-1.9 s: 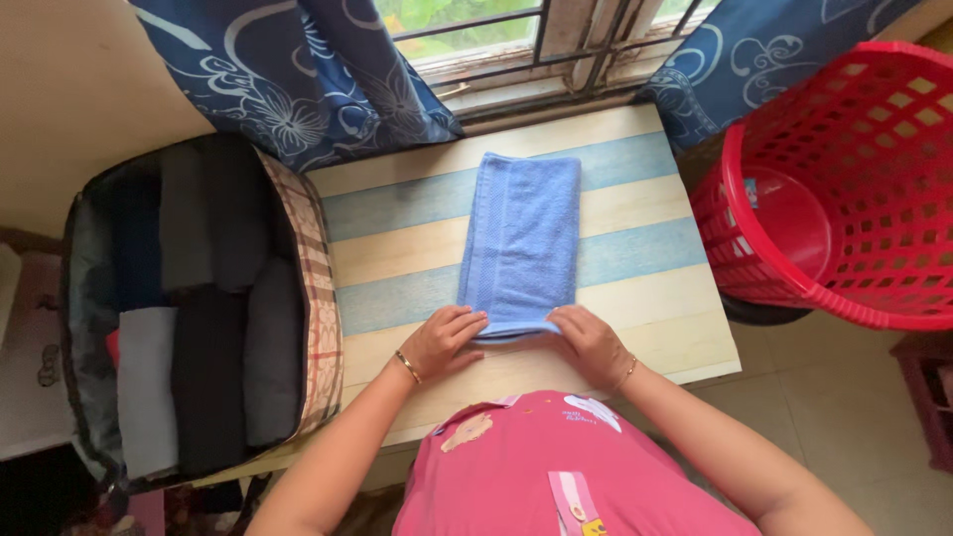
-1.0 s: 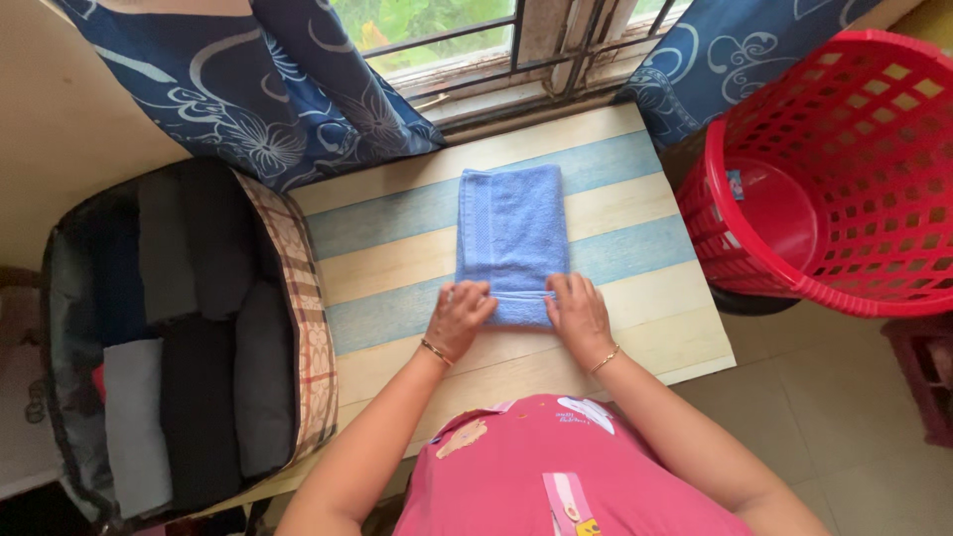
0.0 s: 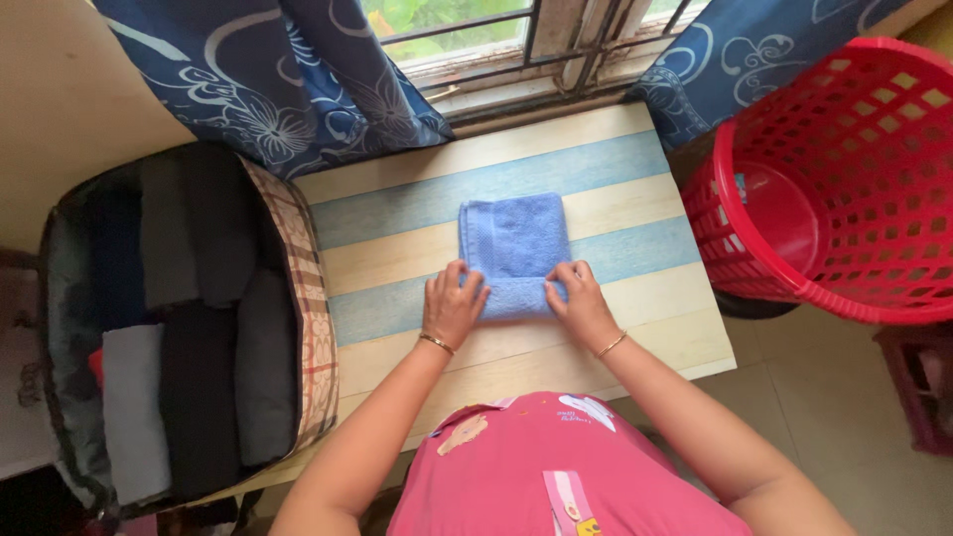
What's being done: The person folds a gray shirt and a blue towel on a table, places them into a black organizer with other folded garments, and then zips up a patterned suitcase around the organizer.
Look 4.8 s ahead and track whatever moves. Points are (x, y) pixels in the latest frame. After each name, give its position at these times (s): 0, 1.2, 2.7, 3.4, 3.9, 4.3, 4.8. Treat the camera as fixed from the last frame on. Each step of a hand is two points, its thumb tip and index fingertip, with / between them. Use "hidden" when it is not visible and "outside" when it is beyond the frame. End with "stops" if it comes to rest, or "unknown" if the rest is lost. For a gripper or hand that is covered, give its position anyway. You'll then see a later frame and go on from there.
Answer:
blue towel: (515, 259) (514, 257) (455, 233) outside (53, 236) (15, 269) (101, 235)
left hand: (485, 292)/(477, 283) (492, 278)/(500, 265) (487, 235)/(455, 214) (40, 236)/(7, 241) (89, 242)/(79, 225) (142, 218)/(66, 209) (406, 124)/(401, 130)
right hand: (545, 286)/(549, 278) (533, 250)/(554, 235) (477, 210)/(490, 188) (18, 207)/outside (81, 196)/(71, 189) (141, 210)/(98, 202) (633, 225)/(631, 209)

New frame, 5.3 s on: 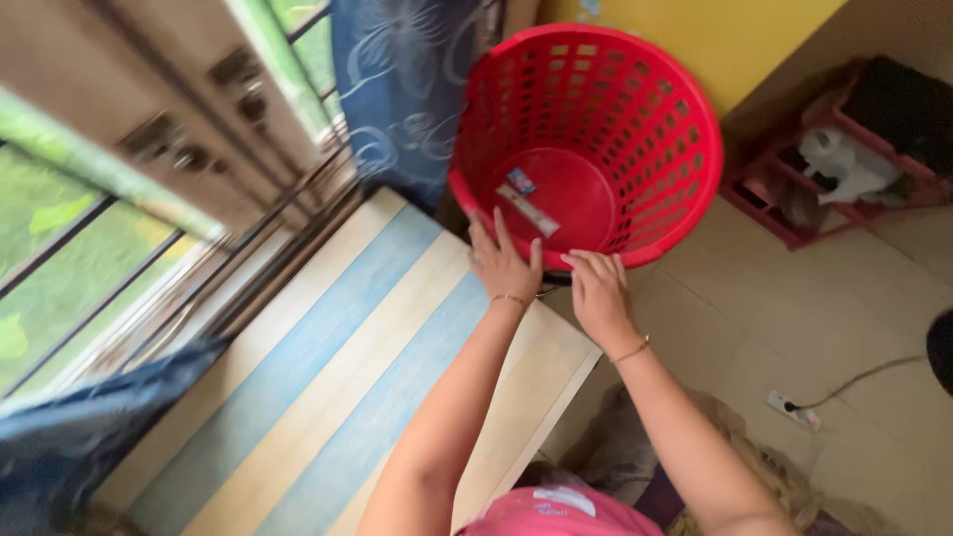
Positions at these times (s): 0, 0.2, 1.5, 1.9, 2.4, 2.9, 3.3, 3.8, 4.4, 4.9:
long white toothbrush packet: (527, 210) (527, 210) (542, 151) (548, 158) (541, 172) (531, 211) (345, 441) outside (173, 489) outside
small blue sachet: (521, 182) (521, 182) (539, 164) (542, 170) (530, 186) (506, 218) (334, 450) outside outside outside
left hand: (538, 241)/(496, 209) (548, 247)/(510, 216) (570, 233)/(521, 203) (572, 233)/(523, 202) (568, 235)/(522, 205) (529, 232)/(509, 217) (342, 432)/(346, 423) outside (154, 482)/(146, 481) outside
right hand: (576, 275)/(569, 256) (575, 199)/(575, 187) (535, 168)/(548, 157) (539, 172)/(553, 164) (539, 189)/(548, 172) (530, 233)/(520, 214) (366, 462)/(327, 426) outside/(138, 523) (153, 534)/(154, 518) (151, 534)/(154, 522)

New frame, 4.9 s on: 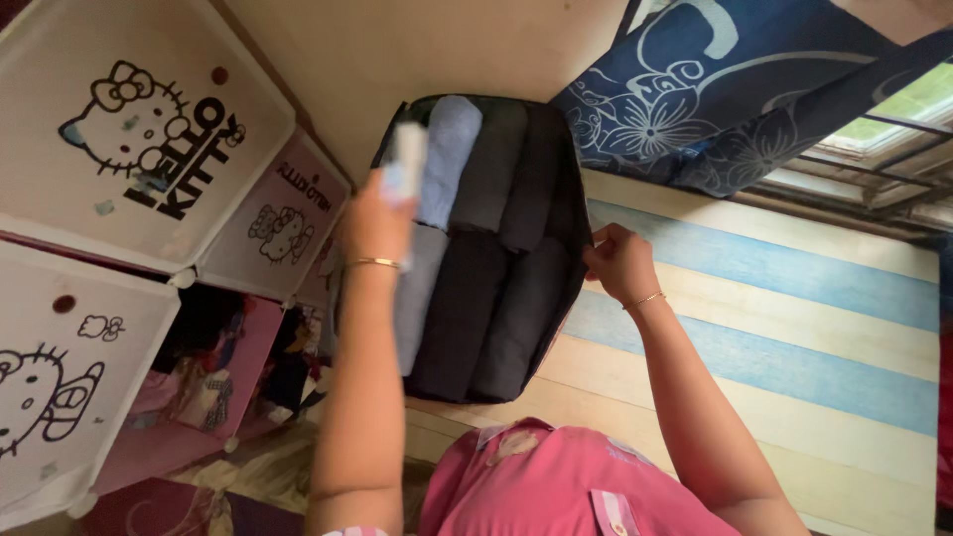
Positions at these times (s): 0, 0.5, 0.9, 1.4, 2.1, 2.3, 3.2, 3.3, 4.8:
long white toothbrush packet: (407, 186) (392, 216) (395, 219) (387, 236) stops
small blue sachet: (393, 182) (383, 209) (383, 223) (367, 256) (365, 317) (369, 308) (382, 304) stops
beige plaid suitcase with black lining: (465, 250) (461, 250) (463, 252) (464, 252) (459, 254) (456, 254) (461, 251) (460, 250) (517, 325)
left hand: (410, 202)/(396, 182) (377, 217)/(370, 222) (380, 229)/(373, 230) (365, 263)/(358, 267) (354, 315)/(348, 313) (355, 315)/(356, 314) (356, 309)/(328, 287) (350, 300)/(323, 283) (359, 346)/(350, 324)
right hand: (587, 250)/(591, 247) (582, 250)/(587, 247) (582, 249)/(588, 248) (583, 249)/(588, 248) (581, 251)/(586, 250) (580, 250)/(585, 248) (576, 237)/(587, 233) (569, 218)/(591, 210) (698, 317)/(698, 295)

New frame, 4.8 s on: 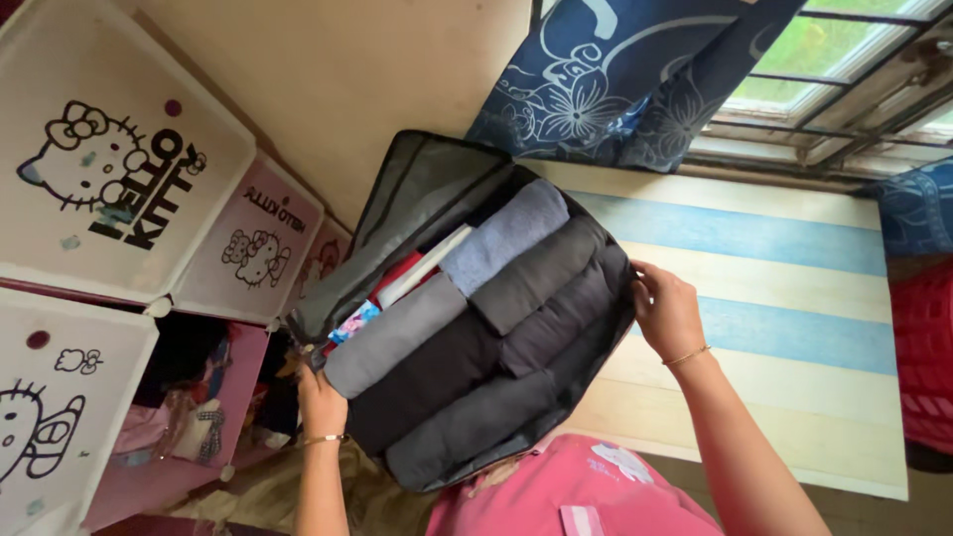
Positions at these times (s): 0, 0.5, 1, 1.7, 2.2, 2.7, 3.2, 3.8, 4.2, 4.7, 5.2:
beige plaid suitcase with black lining: (474, 320) (469, 330) (477, 336) (479, 334) (522, 309) (637, 295) (655, 296) (641, 302) (665, 304) (646, 294) (658, 289)
left hand: (322, 367)/(311, 346) (272, 276)/(281, 269) (304, 401)/(308, 390) (325, 429)/(315, 405) (369, 348)/(386, 334) (481, 252)/(497, 251) (518, 279)/(486, 276) (746, 335)/(760, 281) (790, 400)/(818, 313) (800, 412)/(831, 358) (828, 407)/(809, 348)
right hand: (636, 284)/(633, 263) (636, 286)/(634, 266) (625, 268)/(615, 245) (594, 230)/(588, 229) (678, 248)/(673, 250) (822, 326)/(814, 334) (800, 343)/(826, 364) (800, 362)/(821, 389) (861, 279)/(851, 262) (802, 229)/(783, 224) (843, 249)/(840, 246)

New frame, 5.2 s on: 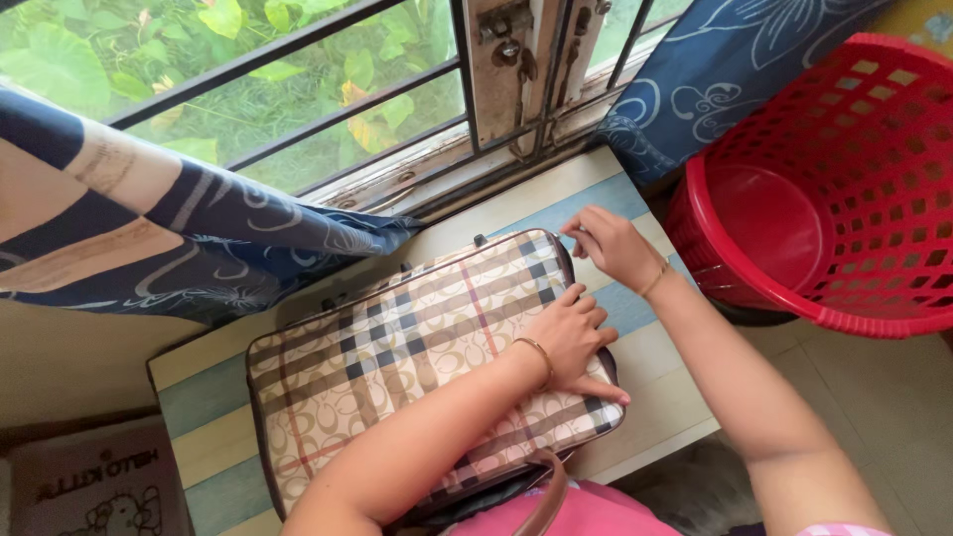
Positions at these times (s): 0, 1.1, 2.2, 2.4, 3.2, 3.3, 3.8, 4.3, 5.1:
beige plaid suitcase with black lining: (432, 380) (448, 381) (441, 390) (443, 384) (445, 387) (447, 388) (443, 405) (447, 391) (450, 398)
left hand: (622, 409)/(597, 340) (633, 365)/(604, 316) (633, 463)/(624, 350) (612, 447)/(626, 355) outside/(589, 504) outside (366, 392)/(371, 390) (509, 394)/(501, 363) (579, 444)/(612, 402)
right hand: (573, 232)/(570, 231) (636, 373)/(636, 366) (640, 412)/(634, 403) (645, 415)/(634, 401) (626, 449)/(621, 445) (626, 451)/(621, 448) (624, 454)/(618, 450) (625, 447)/(622, 444) (589, 492)/(591, 481)

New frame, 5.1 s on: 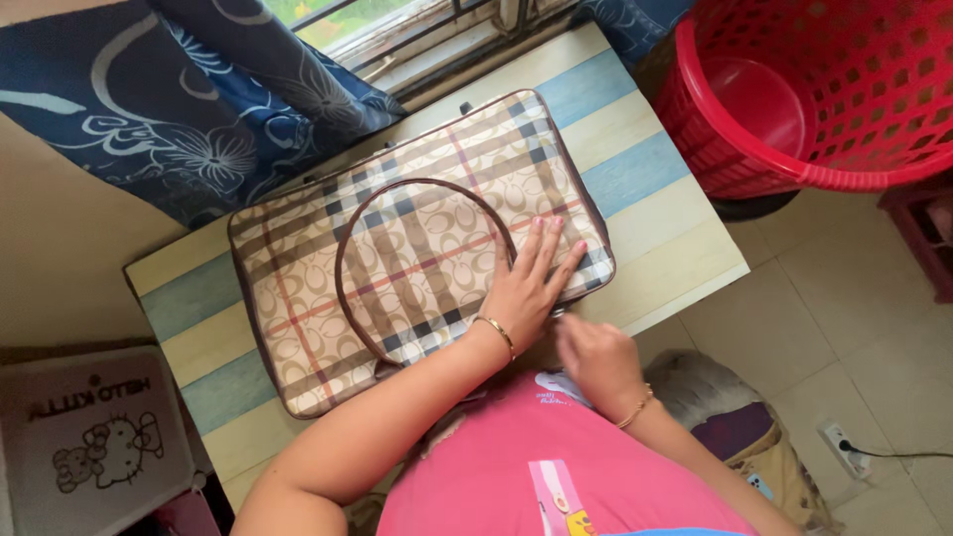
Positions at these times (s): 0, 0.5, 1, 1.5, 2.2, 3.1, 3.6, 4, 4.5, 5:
beige plaid suitcase with black lining: (421, 253) (419, 250) (417, 248) (415, 255) (404, 269) (405, 264) (393, 260) (394, 256) (399, 253) (362, 249)
left hand: (550, 294)/(582, 238) (464, 325)/(477, 269) (462, 323)/(473, 277) (419, 395)/(403, 381) (432, 392)/(409, 372) (398, 396)/(389, 397) (300, 411)/(294, 416) (285, 380)/(281, 380) (284, 382)/(273, 370) (269, 380)/(262, 377)
right hand: (561, 336)/(563, 326) (549, 334)/(551, 332) (477, 365)/(487, 365) (421, 394)/(438, 384) (441, 383)/(425, 377) (434, 375)/(416, 365) (426, 366)/(411, 358) (417, 374)/(399, 362) (429, 117)/(364, 161) (315, 404)/(300, 377)

